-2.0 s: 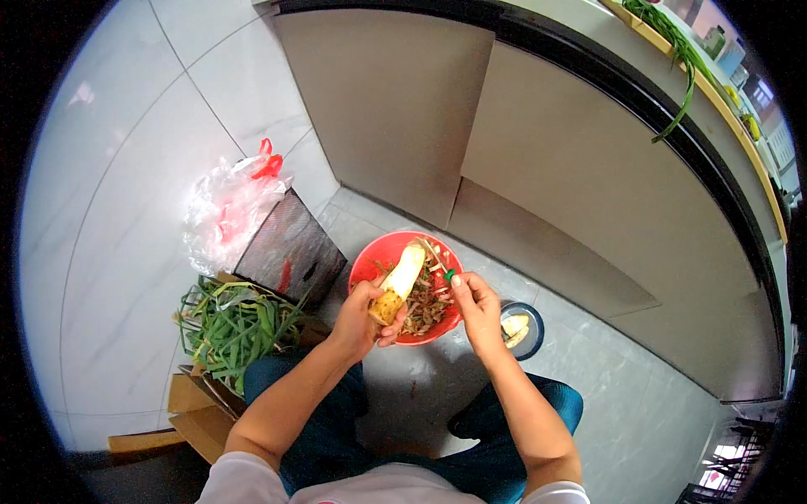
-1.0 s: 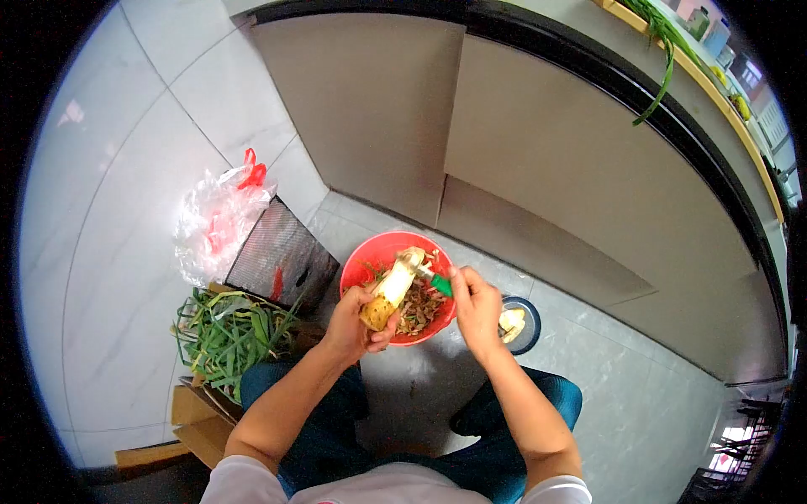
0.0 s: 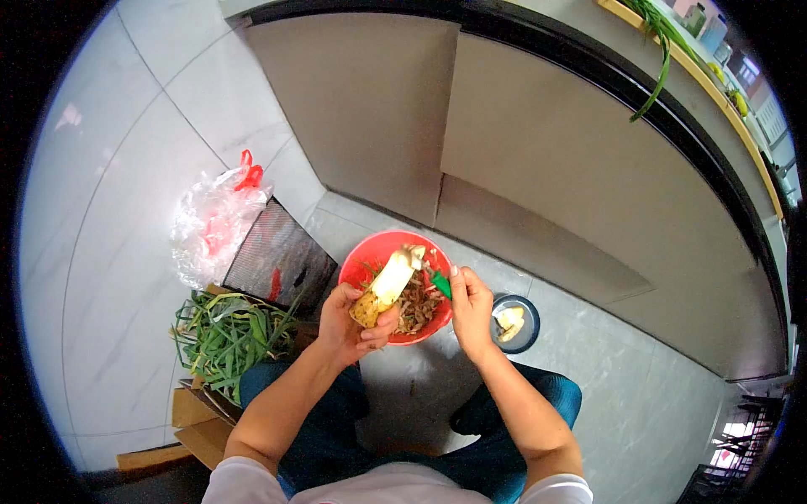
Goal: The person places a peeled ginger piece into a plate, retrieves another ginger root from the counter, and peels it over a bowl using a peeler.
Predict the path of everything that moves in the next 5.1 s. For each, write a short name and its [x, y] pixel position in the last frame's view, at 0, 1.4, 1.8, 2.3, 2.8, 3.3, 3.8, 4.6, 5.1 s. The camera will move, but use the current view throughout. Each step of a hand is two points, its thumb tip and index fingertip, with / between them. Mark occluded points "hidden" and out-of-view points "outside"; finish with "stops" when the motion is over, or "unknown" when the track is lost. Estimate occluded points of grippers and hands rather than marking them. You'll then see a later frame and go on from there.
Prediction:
partly peeled ginger root: [387, 287] [384, 279] [402, 292] [400, 316] [378, 299] [371, 310] [371, 310] [381, 312] [383, 313]
green-handled peeler: [434, 275] [438, 268] [451, 250] [431, 261] [406, 302] [411, 295] [413, 293] [405, 311] [433, 276]
left hand: [361, 287]/[395, 295] [408, 303]/[407, 265] [366, 282]/[419, 283] [392, 302]/[417, 318] [369, 289]/[393, 309] [364, 296]/[384, 316] [367, 293]/[393, 276] [388, 333]/[386, 269] [389, 340]/[396, 273]
right hand: [455, 269]/[449, 288] [438, 284]/[423, 275] [452, 273]/[440, 256] [435, 287]/[423, 268] [415, 319]/[417, 298] [419, 311]/[422, 291] [415, 306]/[417, 292] [416, 324]/[416, 305] [437, 287]/[437, 280]

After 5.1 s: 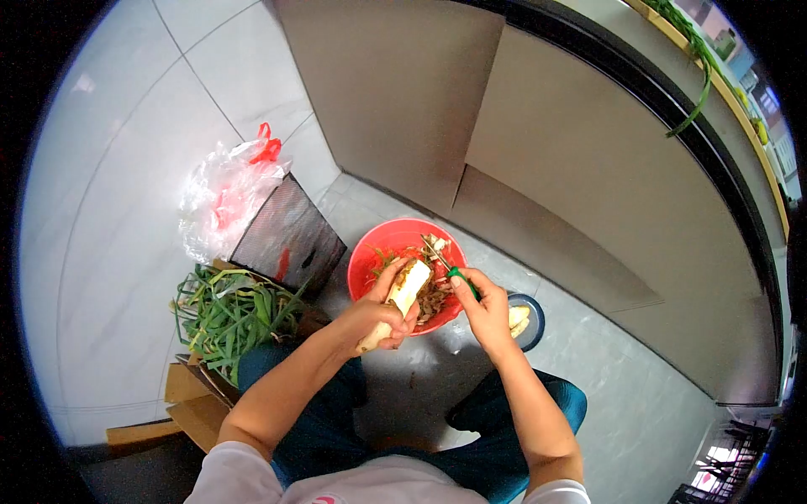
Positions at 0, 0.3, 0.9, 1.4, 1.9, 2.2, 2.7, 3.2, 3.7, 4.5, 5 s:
partly peeled ginger root: [397, 302] [390, 300] [391, 304] [388, 304] [390, 304] [394, 304] [387, 297] [376, 289] [395, 283] [401, 279] [391, 281]
green-handled peeler: [450, 268] [416, 303] [423, 295] [412, 307] [432, 284] [438, 277] [441, 272] [438, 292] [437, 298] [439, 297] [447, 306]
left hand: [402, 331]/[413, 262] [393, 317]/[407, 262] [402, 323]/[399, 258] [403, 320]/[397, 257] [407, 324]/[403, 268] [407, 321]/[400, 264] [406, 308]/[392, 256] [396, 298]/[380, 246] [412, 289]/[396, 239] [420, 286]/[396, 235] [407, 279]/[386, 233]
right hand: [454, 280]/[453, 273] [422, 316]/[426, 299] [430, 309]/[434, 292] [420, 321]/[421, 304] [437, 295]/[436, 286] [443, 292]/[448, 280] [448, 277]/[445, 283] [445, 302]/[456, 295] [444, 312]/[454, 297] [445, 311]/[458, 301] [455, 315]/[467, 306]

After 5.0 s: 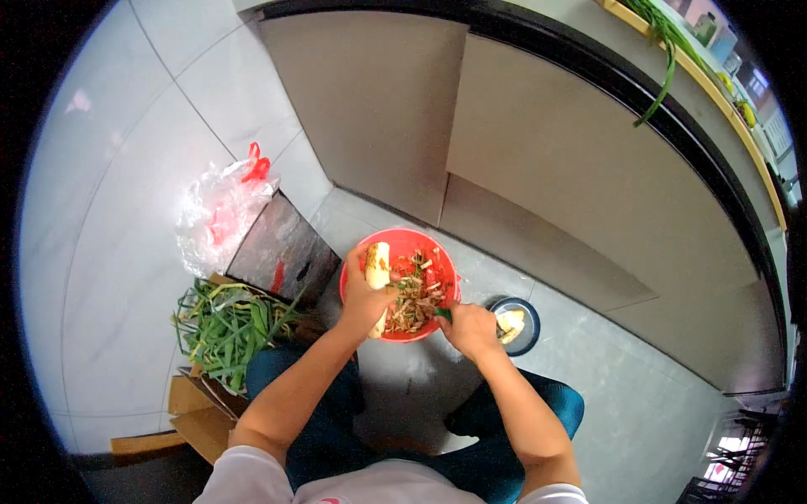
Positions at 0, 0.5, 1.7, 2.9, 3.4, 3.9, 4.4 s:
partly peeled ginger root: [378, 289] [375, 295] [370, 292] [374, 294] [377, 300] [379, 307] [384, 310]
green-handled peeler: [436, 311] [418, 283] [418, 303] [419, 308] [421, 299] [412, 302] [423, 284]
left hand: [393, 287]/[371, 243] [393, 305]/[378, 252] [387, 302]/[373, 248] [392, 306]/[383, 247] [392, 313]/[387, 252] [396, 318]/[391, 258] [402, 318]/[398, 265]
right hand: [444, 320]/[457, 311] [427, 290]/[422, 292] [421, 316]/[425, 305] [423, 320]/[421, 311] [424, 312]/[430, 298] [416, 314]/[413, 308] [424, 297]/[431, 283]

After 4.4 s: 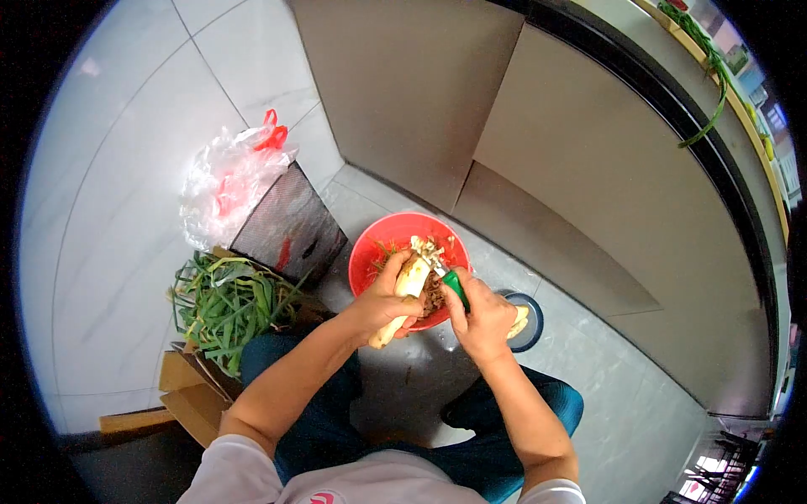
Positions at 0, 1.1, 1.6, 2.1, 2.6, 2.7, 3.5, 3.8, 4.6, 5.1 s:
green-handled peeler: [446, 276] [444, 276] [428, 290] [425, 293] [429, 290] [421, 298] [439, 275] [449, 266] [452, 253] [438, 270]
left hand: [422, 310]/[419, 253] [418, 314]/[418, 254] [418, 311]/[416, 255] [409, 308]/[406, 254] [412, 309]/[408, 255] [411, 309]/[406, 255] [409, 309]/[405, 254] [410, 312]/[405, 258] [422, 302]/[429, 258] [401, 288]/[412, 244]
right hand: [445, 290]/[454, 275] [446, 290]/[455, 274] [434, 306]/[441, 292] [430, 304]/[426, 299] [437, 297]/[436, 287] [430, 302]/[432, 292] [441, 286]/[437, 281] [449, 280]/[454, 275] [448, 273]/[444, 272] [442, 287]/[444, 279]

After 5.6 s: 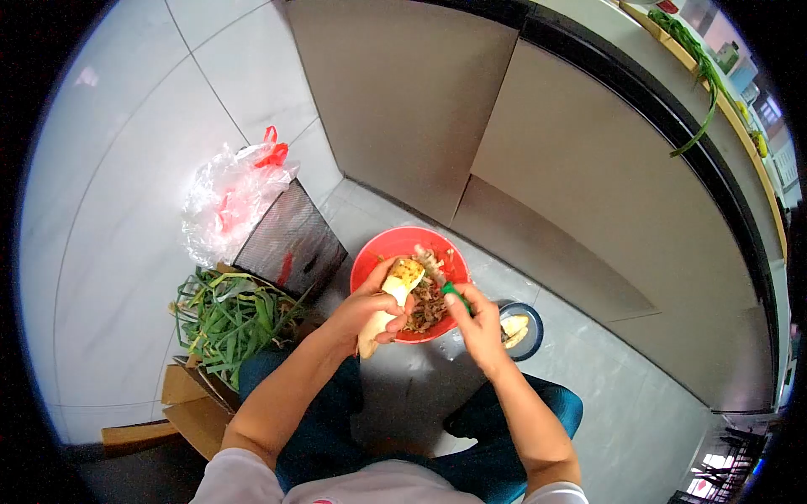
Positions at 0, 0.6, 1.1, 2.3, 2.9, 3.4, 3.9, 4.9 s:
partly peeled ginger root: [390, 306] [392, 311] [394, 311] [393, 306] [389, 311] [391, 313] [395, 314] [401, 320]
green-handled peeler: [445, 285] [442, 286] [449, 283] [436, 291] [416, 310] [437, 295] [447, 281] [438, 274]
left hand: [396, 310]/[402, 257] [402, 315]/[408, 267] [404, 315]/[414, 266] [400, 315]/[401, 256] [395, 321]/[404, 261] [400, 323]/[406, 270] [407, 323]/[409, 270] [408, 313]/[426, 275]
right hand: [449, 297]/[448, 289] [446, 297]/[438, 300] [450, 296]/[445, 295] [441, 303]/[434, 302] [422, 326]/[426, 309] [441, 307]/[441, 296] [448, 294]/[452, 292] [441, 291]/[437, 292]

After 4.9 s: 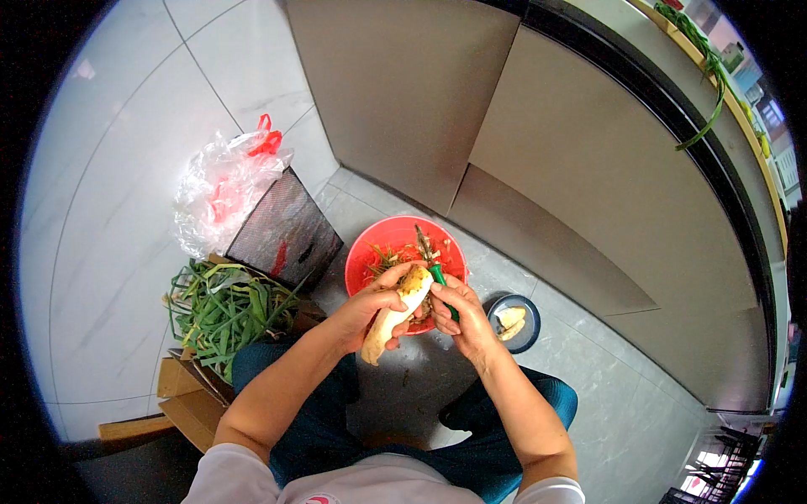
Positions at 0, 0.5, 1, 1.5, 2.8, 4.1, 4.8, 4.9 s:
partly peeled ginger root: [396, 312] [379, 306] stops
green-handled peeler: [434, 266] [421, 291] [443, 274] [443, 271] [435, 277] [445, 272] [440, 277] [423, 292]
left hand: [403, 306]/[422, 266] [390, 293]/[403, 260] [390, 293]/[400, 257] [397, 297]/[397, 261] [394, 293]/[413, 261] [386, 288]/[415, 261] [393, 311]/[407, 263] [393, 313]/[400, 263]
right hand: [437, 284]/[433, 284] [424, 307]/[429, 292] [445, 286]/[448, 281] [445, 280]/[442, 279] [440, 289]/[439, 290] [447, 286]/[449, 286] [442, 290]/[439, 293] [428, 306]/[426, 307]

